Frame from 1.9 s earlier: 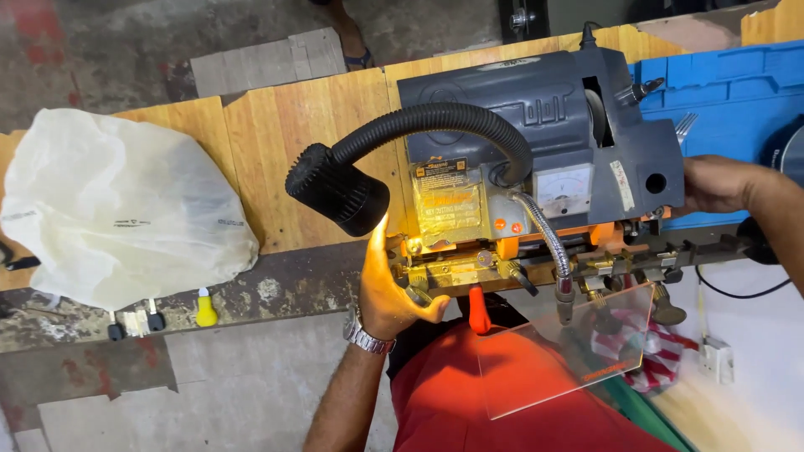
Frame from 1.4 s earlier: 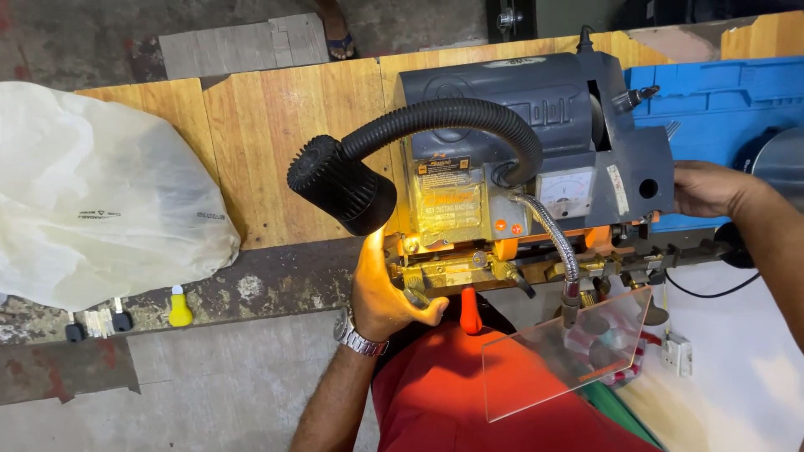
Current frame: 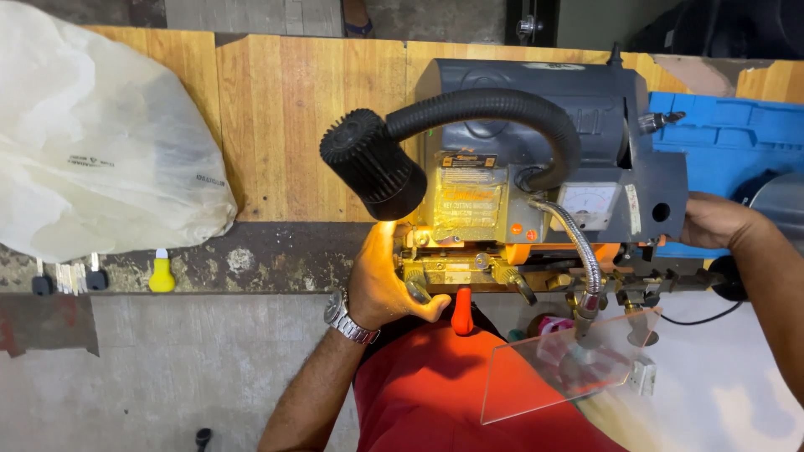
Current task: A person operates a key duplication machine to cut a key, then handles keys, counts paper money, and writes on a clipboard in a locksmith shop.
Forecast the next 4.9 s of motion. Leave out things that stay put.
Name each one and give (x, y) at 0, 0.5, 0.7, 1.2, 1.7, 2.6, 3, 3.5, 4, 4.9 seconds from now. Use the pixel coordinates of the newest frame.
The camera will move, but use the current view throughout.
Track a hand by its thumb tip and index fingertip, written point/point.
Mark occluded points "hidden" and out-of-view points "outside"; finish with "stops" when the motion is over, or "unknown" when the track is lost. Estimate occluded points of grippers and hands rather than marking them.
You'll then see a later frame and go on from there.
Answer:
key machine sliding carriage with clamps: (540, 276) (546, 277) (545, 277) (547, 274) (520, 262) (539, 287) (558, 285) (551, 268) (554, 285) (530, 283)
left hand: (445, 299)/(405, 210) (444, 296)/(409, 228) (443, 299)/(409, 227) (441, 304)/(401, 208) (433, 289)/(397, 201) (427, 337)/(369, 279) (468, 308)/(449, 279) (468, 302)/(453, 292) (473, 302)/(464, 289) outside/(435, 448)
right hand: (648, 201)/(634, 219) (647, 209)/(642, 220) (651, 203)/(640, 215) (652, 201)/(641, 211) (635, 187)/(622, 203) (704, 134)/(712, 110) (592, 414)/(563, 407) (478, 289)/(453, 301) (474, 325)/(464, 330) outside/(454, 442)

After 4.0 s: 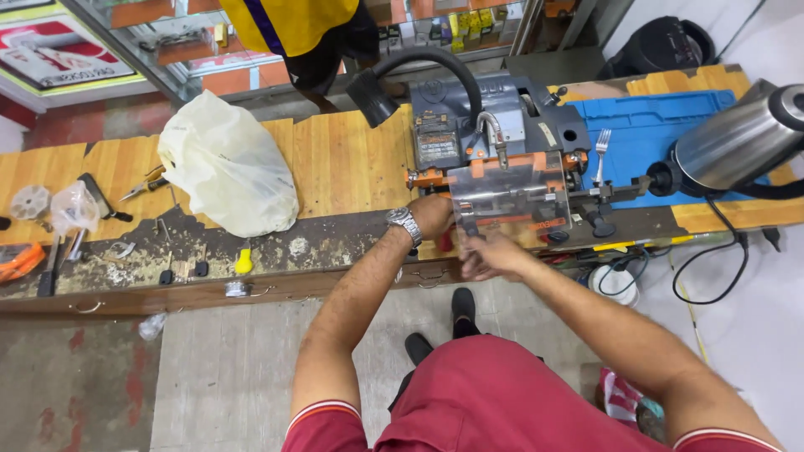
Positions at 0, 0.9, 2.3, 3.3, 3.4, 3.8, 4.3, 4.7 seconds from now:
silver duplicate key: hidden (431, 286) hidden (595, 231) (591, 242) (583, 228) (631, 209) (658, 108)
key machine sliding carriage with clamps: (521, 207) (505, 212) stops
left hand: (459, 216)/(454, 217) (427, 295)/(438, 293) (454, 245)/(457, 239) (601, 228)/(593, 227) (594, 247)/(593, 247) (583, 230)/(583, 222) (636, 208)/(639, 199) (592, 265)/(582, 245)
right hand: (465, 237)/(461, 250) (449, 290)/(445, 266) (600, 202)/(591, 202) (560, 89)/(561, 98) (558, 88)/(559, 99) (593, 90)/(592, 106) (629, 210)/(617, 210) (670, 104)/(661, 110)

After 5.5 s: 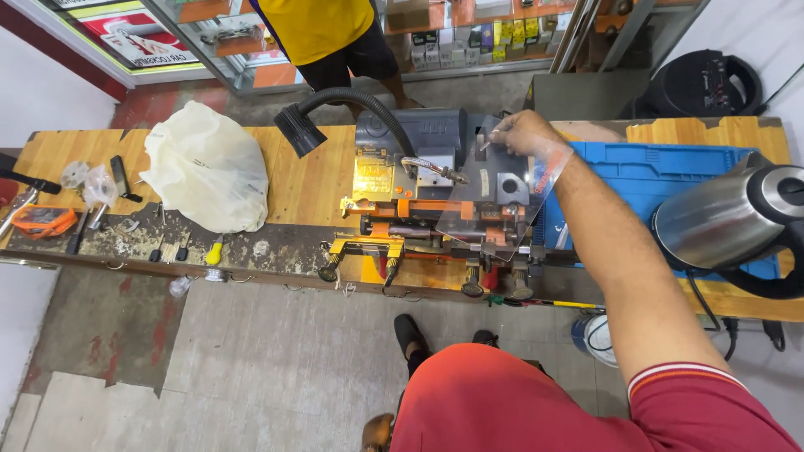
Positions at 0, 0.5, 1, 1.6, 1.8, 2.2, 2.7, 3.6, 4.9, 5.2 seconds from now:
left hand: (392, 406)/(394, 412) (393, 405)/(394, 407) (392, 416)/(393, 418) (391, 421)/(392, 423) (393, 423)/(393, 424) (391, 420)/(392, 422) (393, 414)/(394, 416) (400, 422)/(401, 424) (390, 432)/(393, 428) (389, 429)/(392, 425)

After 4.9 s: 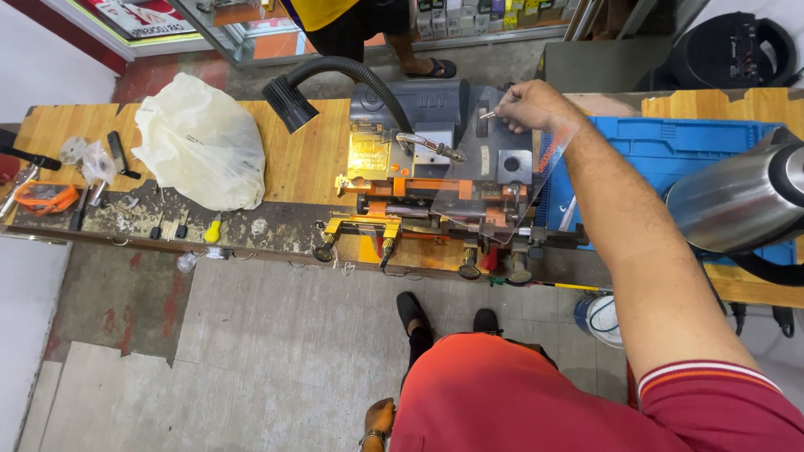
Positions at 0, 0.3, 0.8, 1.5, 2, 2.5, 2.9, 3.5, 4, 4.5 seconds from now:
right hand: (498, 110)/(502, 114) (497, 108)/(502, 113) (494, 106)/(500, 112) (489, 110)/(498, 116) (490, 108)/(500, 115) (497, 109)/(505, 114) (502, 102)/(507, 108) (502, 93)/(496, 96) (488, 110)/(488, 115) (491, 110)/(490, 116)

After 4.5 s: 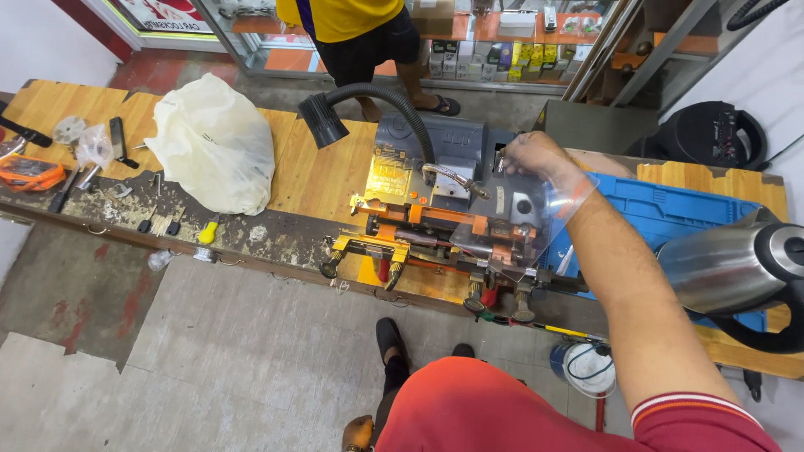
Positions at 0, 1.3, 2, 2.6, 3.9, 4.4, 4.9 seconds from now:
silver duplicate key: (501, 154) (505, 154) (508, 154) (508, 159) (509, 153) (508, 151) (562, 146)
left hand: (371, 420)/(372, 416) (373, 422)/(375, 418) (377, 427)/(378, 424) (378, 429)/(377, 427) (376, 426)/(375, 422) (379, 430)/(379, 427) (379, 437)/(379, 433)
right hand: (506, 150)/(504, 156) (505, 143)/(505, 149) (511, 142)/(512, 148) (512, 153)/(508, 159) (510, 142)/(510, 149) (512, 138)/(514, 144) (568, 133)/(566, 123)

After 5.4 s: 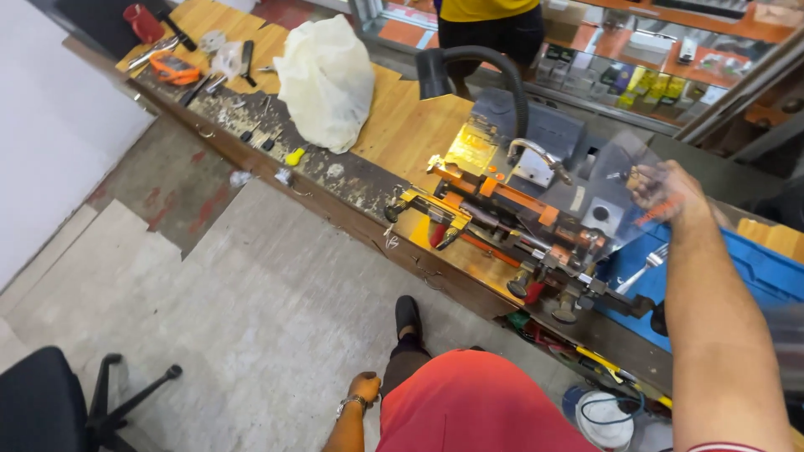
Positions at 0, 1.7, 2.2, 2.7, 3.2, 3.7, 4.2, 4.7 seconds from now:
silver duplicate key: hidden hidden (354, 211) (373, 135) stops
original key on a string loop: (391, 234) (391, 234) (391, 234) (391, 234) (395, 229) (408, 222) (374, 201) (331, 211)
clear plastic safety shield: (622, 195) (436, 133) (436, 133) (436, 133) (436, 133) hidden hidden hidden
left hand: (376, 380)/(376, 374) (365, 200)/(377, 194) (302, 215)/(315, 213) (319, 188)/(331, 187) (392, 197)/(397, 200) (403, 198)/(400, 203) (356, 153)/(366, 159) (316, 185)/(319, 189)

